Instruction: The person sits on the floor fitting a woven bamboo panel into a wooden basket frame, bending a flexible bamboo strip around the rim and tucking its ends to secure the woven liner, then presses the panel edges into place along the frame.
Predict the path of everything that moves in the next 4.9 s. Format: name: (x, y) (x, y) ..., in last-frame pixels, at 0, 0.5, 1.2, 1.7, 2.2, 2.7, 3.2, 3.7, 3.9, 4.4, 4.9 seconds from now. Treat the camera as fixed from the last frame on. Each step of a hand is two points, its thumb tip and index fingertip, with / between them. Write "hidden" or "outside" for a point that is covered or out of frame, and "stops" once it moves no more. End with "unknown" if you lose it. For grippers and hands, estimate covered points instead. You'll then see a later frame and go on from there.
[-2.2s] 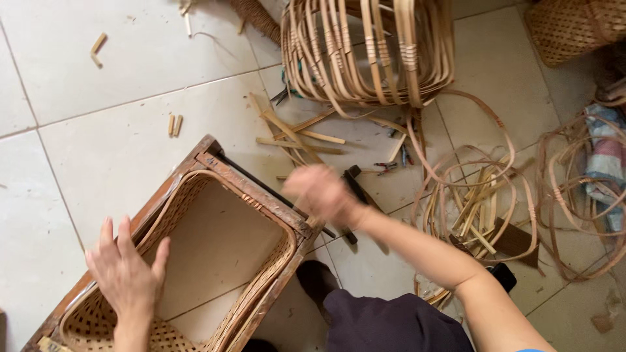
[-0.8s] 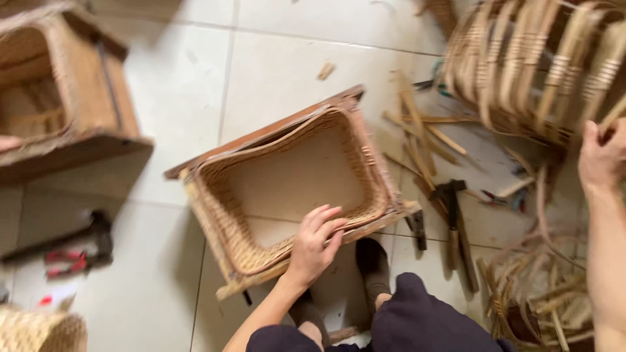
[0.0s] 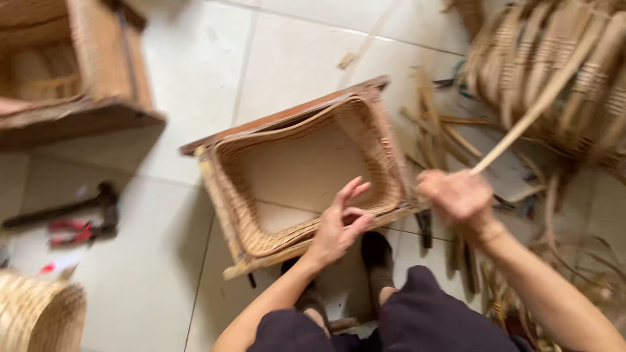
rounded rectangular bamboo strip hoop: (479, 68) (362, 151) (336, 152) (323, 160) (324, 162) (313, 169) (303, 159) (306, 164) (305, 163) (304, 171) (307, 166)
left hand: (363, 216)/(355, 186) (258, 220)/(243, 197) (275, 247)/(271, 240) (287, 260)/(271, 239) (287, 263)/(272, 248) (284, 268)/(268, 254) (284, 271)/(266, 257) (285, 269)/(266, 256) (284, 267)/(266, 254) (284, 266)/(264, 253) (286, 256)/(267, 245)
right hand: (437, 185)/(430, 186) (348, 242)/(312, 228) (326, 234)/(298, 231) (313, 231)/(300, 230) (313, 235)/(297, 235) (371, 120)/(376, 108) (370, 99)/(379, 94) (379, 123)/(390, 112) (386, 185)/(380, 152) (406, 216)/(392, 201) (403, 210)/(391, 197)

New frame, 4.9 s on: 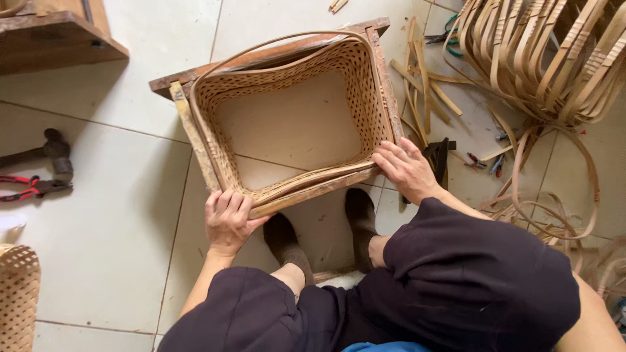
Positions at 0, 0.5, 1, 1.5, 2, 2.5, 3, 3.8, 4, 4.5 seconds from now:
rounded rectangular bamboo strip hoop: (291, 120) (294, 114) (295, 117) (294, 119) (300, 132) (302, 131) (304, 127) (298, 138) (305, 143) (308, 153)
left hand: (268, 214)/(248, 202) (267, 211)/(250, 195) (269, 215)/(250, 201) (268, 212)/(250, 198) (277, 227)/(260, 213) (278, 224)/(260, 211) (280, 219)/(262, 205) (280, 233)/(262, 222) (283, 241)/(267, 230) (288, 253)/(273, 242)
right hand: (386, 167)/(375, 154) (300, 182)/(295, 176) (304, 192)/(297, 178) (386, 164)/(377, 153) (384, 179)/(382, 171) (385, 183)/(380, 167) (390, 176)/(385, 168) (370, 210)/(354, 178) (455, 174)/(433, 145) (406, 198)/(407, 182)

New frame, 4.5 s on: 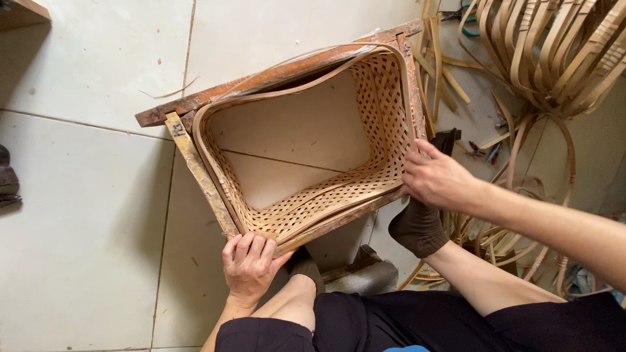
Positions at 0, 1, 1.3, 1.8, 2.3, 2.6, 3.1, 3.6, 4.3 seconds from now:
rounded rectangular bamboo strip hoop: (305, 142) (295, 138) (297, 144) (307, 143) (303, 144) (298, 143) (292, 144) (291, 144) (288, 149)
left hand: (288, 251)/(272, 241) (250, 208)/(233, 204) (191, 139)/(172, 141) (204, 136)/(178, 138) (294, 99)/(301, 80) (296, 93)/(305, 84) (292, 88)/(299, 84) (302, 98)/(306, 96) (296, 113)/(298, 114)
right hand: (409, 190)/(410, 173) (291, 67)/(290, 66) (303, 107)/(300, 104) (305, 107)/(302, 103) (362, 97)/(359, 78) (394, 114)/(407, 95) (395, 110)/(403, 95) (400, 110)/(401, 101) (390, 104)/(391, 101)

